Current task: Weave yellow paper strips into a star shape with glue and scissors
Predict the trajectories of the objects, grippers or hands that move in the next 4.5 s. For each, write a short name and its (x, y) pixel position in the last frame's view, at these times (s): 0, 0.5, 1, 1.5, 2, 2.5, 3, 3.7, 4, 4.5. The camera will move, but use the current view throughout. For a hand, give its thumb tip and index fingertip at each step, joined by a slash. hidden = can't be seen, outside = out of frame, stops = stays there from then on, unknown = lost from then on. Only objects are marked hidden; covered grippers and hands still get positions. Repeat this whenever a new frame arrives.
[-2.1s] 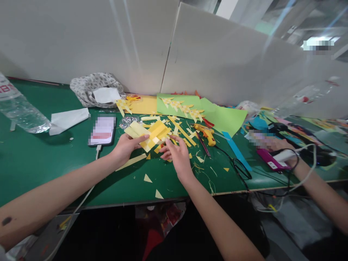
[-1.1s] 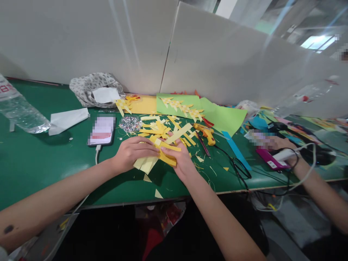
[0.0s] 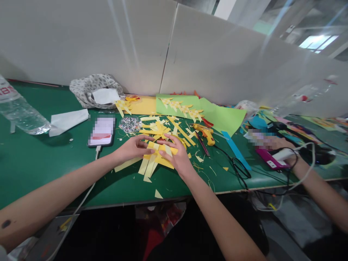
left hand: (155, 150)/(155, 141) (155, 153)/(157, 143) (156, 153)/(157, 149) (156, 151)/(158, 149) (155, 152)/(160, 148) (156, 154)/(160, 150) (156, 153)/(161, 149) (153, 147)/(155, 143) stops
right hand: (161, 151)/(165, 135) (160, 153)/(161, 136) (163, 145)/(167, 140) (162, 147)/(161, 146) (161, 148)/(160, 147) (161, 146)/(163, 145) (165, 143)/(169, 140) (166, 143)/(169, 142) (166, 143)/(167, 140) (166, 144)/(164, 143)

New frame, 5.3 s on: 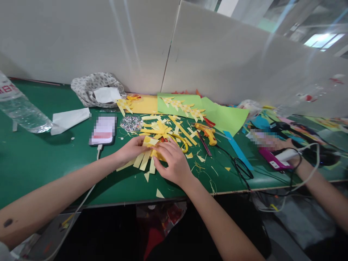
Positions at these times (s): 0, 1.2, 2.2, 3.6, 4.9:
woven yellow paper strips: (152, 151) (153, 149) (150, 144) (148, 145) (148, 147)
left hand: (154, 148)/(156, 143) (154, 143)/(156, 143) (150, 137)/(151, 138) (150, 138)/(152, 140) (152, 143)/(154, 140)
right hand: (157, 157)/(152, 149) (161, 155)/(158, 140) (163, 149)/(167, 148) (153, 158)/(147, 145) (150, 160)/(145, 154)

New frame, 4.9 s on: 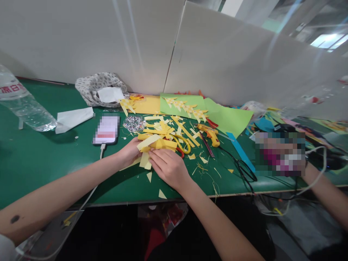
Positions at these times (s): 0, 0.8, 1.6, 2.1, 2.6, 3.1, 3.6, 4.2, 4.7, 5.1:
woven yellow paper strips: (152, 147) (155, 150) (157, 152) (157, 152) (159, 153) (159, 153) (156, 154) (157, 152) (155, 146) (155, 145)
left hand: (156, 143)/(157, 141) (150, 149)/(156, 142) (152, 151)/(157, 143) (153, 152)/(158, 144) (149, 128)/(164, 141) (154, 138)/(162, 143) (160, 144)/(160, 148) (159, 142)/(160, 143) (155, 138)/(156, 137) (156, 138)/(156, 136)
right hand: (153, 161)/(148, 154) (157, 160)/(154, 155) (165, 147)/(166, 139) (164, 148)/(164, 141) (166, 147)/(166, 141) (165, 147)/(170, 138) (162, 152)/(165, 139) (162, 149)/(167, 138) (165, 142)/(170, 134) (157, 151)/(170, 134)

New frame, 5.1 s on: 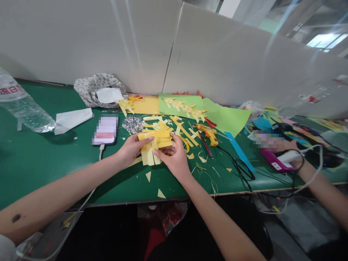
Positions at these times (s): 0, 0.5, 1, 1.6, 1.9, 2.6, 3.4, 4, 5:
woven yellow paper strips: (153, 145) (156, 146) (160, 148) (157, 151) (155, 147) (155, 150) (156, 153) (162, 148) (165, 155)
left hand: (155, 138)/(154, 136) (157, 142)/(152, 138) (159, 146)/(156, 140) (161, 154)/(162, 146) (158, 147)/(159, 141) (158, 144)/(158, 141) (160, 149)/(160, 145) (157, 147)/(156, 144) (161, 152)/(157, 153)
right hand: (156, 151)/(169, 134) (163, 145)/(171, 135) (165, 145)/(173, 135) (162, 147)/(167, 136) (163, 147)/(170, 135) (164, 147)/(169, 135) (160, 154)/(162, 140) (165, 147)/(167, 145) (161, 153)/(162, 148)

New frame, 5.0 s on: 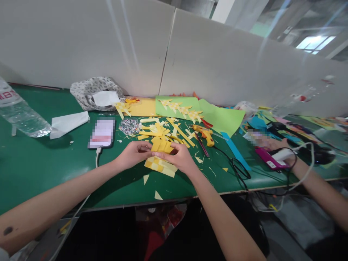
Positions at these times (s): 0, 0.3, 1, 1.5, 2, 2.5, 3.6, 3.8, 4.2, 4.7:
woven yellow paper strips: (161, 157) (163, 160) (162, 155) (161, 155) (162, 155) (160, 153) (153, 150) (152, 149) (151, 148) (150, 145)
left hand: (157, 154)/(154, 154) (158, 156)/(157, 155) (156, 155)/(155, 150) (156, 154)/(154, 151) (156, 155)/(153, 152) (156, 151)/(153, 152) (155, 148)/(154, 146) (154, 147)/(154, 145) (154, 146)/(154, 142) (150, 143)/(149, 139)
right hand: (157, 155)/(158, 150) (159, 151)/(163, 153) (159, 143)/(162, 146) (158, 147)/(158, 145) (159, 148)/(160, 145) (162, 150)/(165, 142) (160, 149)/(161, 140) (160, 148)/(163, 137) (162, 149)/(166, 133) (161, 150)/(163, 135)

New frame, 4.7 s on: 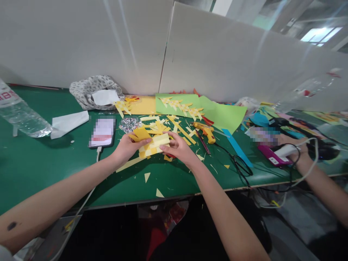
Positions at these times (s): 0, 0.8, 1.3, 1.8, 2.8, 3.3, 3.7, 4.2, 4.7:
woven yellow paper strips: (151, 143) (145, 135) (149, 139) (153, 143) (160, 141) (160, 141) (161, 142) (158, 144) (154, 149)
left hand: (151, 141)/(149, 137) (144, 132)/(141, 129) (149, 138)/(148, 133) (152, 140)/(151, 136) (151, 140)/(149, 137) (153, 143)/(150, 140) (154, 147)/(154, 140) (156, 147)/(158, 141) (154, 144)/(155, 141)
right hand: (162, 148)/(163, 133) (161, 140)/(164, 136) (153, 145)/(154, 146) (159, 142)/(159, 139) (163, 141)/(166, 138) (164, 140)/(166, 139) (165, 141)/(166, 138) (161, 144)/(162, 140) (159, 144)/(160, 145)

